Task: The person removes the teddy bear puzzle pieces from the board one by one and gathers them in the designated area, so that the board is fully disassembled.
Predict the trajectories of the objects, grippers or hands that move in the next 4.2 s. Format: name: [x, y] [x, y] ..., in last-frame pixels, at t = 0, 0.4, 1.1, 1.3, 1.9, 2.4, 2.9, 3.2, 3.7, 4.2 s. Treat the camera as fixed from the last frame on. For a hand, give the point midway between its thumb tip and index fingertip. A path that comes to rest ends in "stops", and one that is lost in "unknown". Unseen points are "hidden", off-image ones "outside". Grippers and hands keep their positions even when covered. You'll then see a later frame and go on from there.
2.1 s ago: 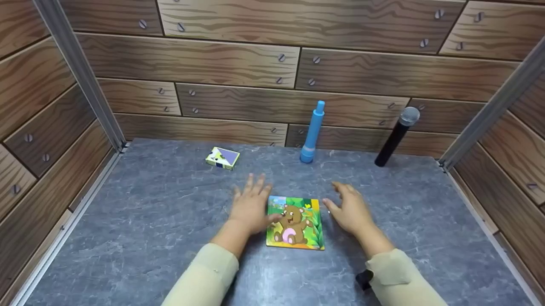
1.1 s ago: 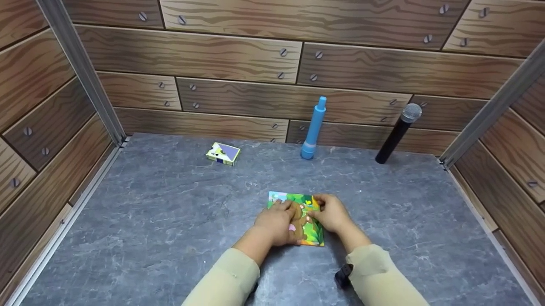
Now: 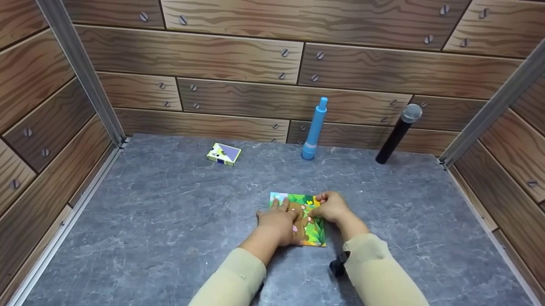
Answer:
green puzzle piece with yellow flower: [312, 203] [311, 204] [311, 204] [312, 204] [334, 189] [341, 192] stops
right hand: [319, 210] [322, 210] [322, 207] [323, 205] [346, 191] [353, 193] [350, 194] stops

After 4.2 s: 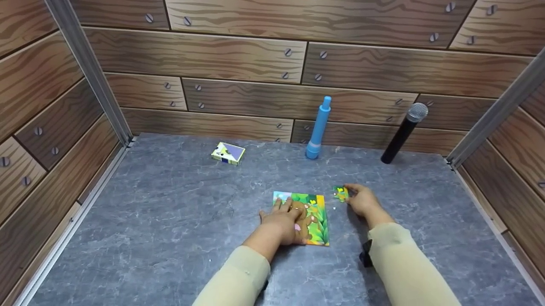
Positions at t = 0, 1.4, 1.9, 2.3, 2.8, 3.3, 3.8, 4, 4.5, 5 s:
puzzle piece with brown bear head: [299, 201] [299, 201] [299, 201] [299, 201] [299, 201] [299, 201] [300, 201] [300, 200] [305, 197] [329, 185]
right hand: [352, 195] [356, 194] [336, 195] [315, 204] [313, 209] [313, 209] [313, 207] [313, 205] [319, 200] [342, 189]

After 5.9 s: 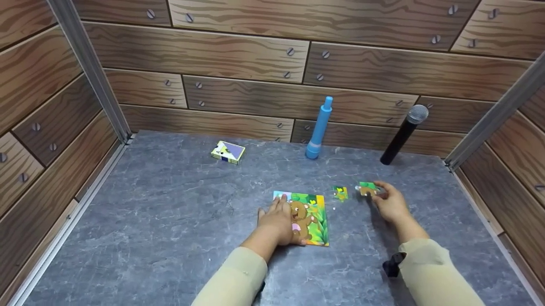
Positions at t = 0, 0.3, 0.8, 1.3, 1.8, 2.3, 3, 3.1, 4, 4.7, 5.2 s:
left hand: [304, 222] [304, 221] [305, 222] [304, 223] [304, 222] [304, 222] [304, 221] [304, 221] [304, 220] [294, 214] [292, 213]
right hand: [379, 192] [382, 195] [381, 196] [379, 196] [379, 196] [381, 196] [372, 191] [363, 189] [299, 207] stops

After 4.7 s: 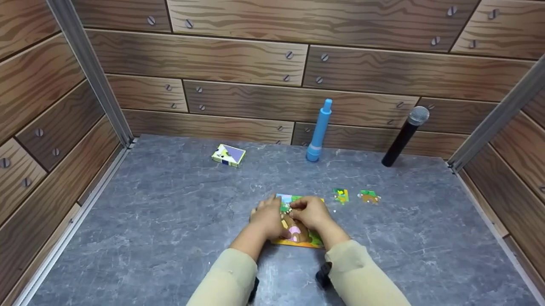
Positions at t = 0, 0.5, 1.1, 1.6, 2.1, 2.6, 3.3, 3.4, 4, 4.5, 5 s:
puzzle piece with blue sky and greenery: [285, 203] [286, 204] [285, 202] [284, 203] [291, 203] [292, 203] [292, 204] [293, 204] [295, 202] [329, 191] [365, 187]
left hand: [294, 218] [293, 216] [299, 230] stops
right hand: [298, 213] [299, 213] [299, 212] [298, 212] [307, 212] [308, 207] [307, 214] [307, 214] [309, 214] [341, 196] [376, 192]

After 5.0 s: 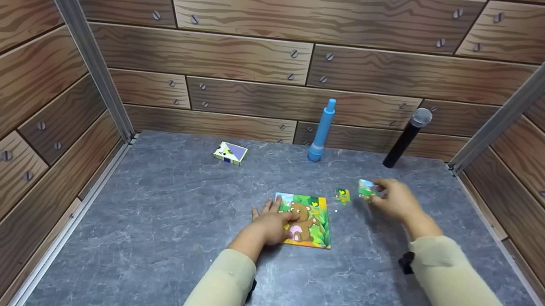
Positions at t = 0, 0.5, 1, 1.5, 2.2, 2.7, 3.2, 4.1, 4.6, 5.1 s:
puzzle piece with blue sky and greenery: [367, 188] [386, 193] [398, 197] [397, 196] stops
right hand: [377, 192] [397, 196] [408, 200] [409, 198] [406, 199] [410, 198] [402, 189] [333, 212] [326, 222] [326, 223]

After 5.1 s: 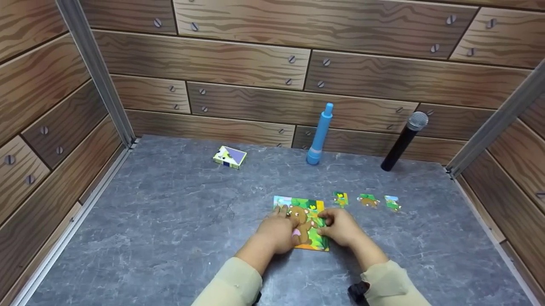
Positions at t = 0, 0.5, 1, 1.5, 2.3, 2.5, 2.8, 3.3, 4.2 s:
puzzle piece with bear paw and leaves: [315, 224] [315, 222] [316, 222] [315, 220] [330, 214] [342, 207] [369, 197] [397, 194] [418, 198]
right hand: [324, 226] [325, 225] [327, 227] [326, 225] [341, 216] [355, 210] [380, 201] [408, 197] [430, 201]

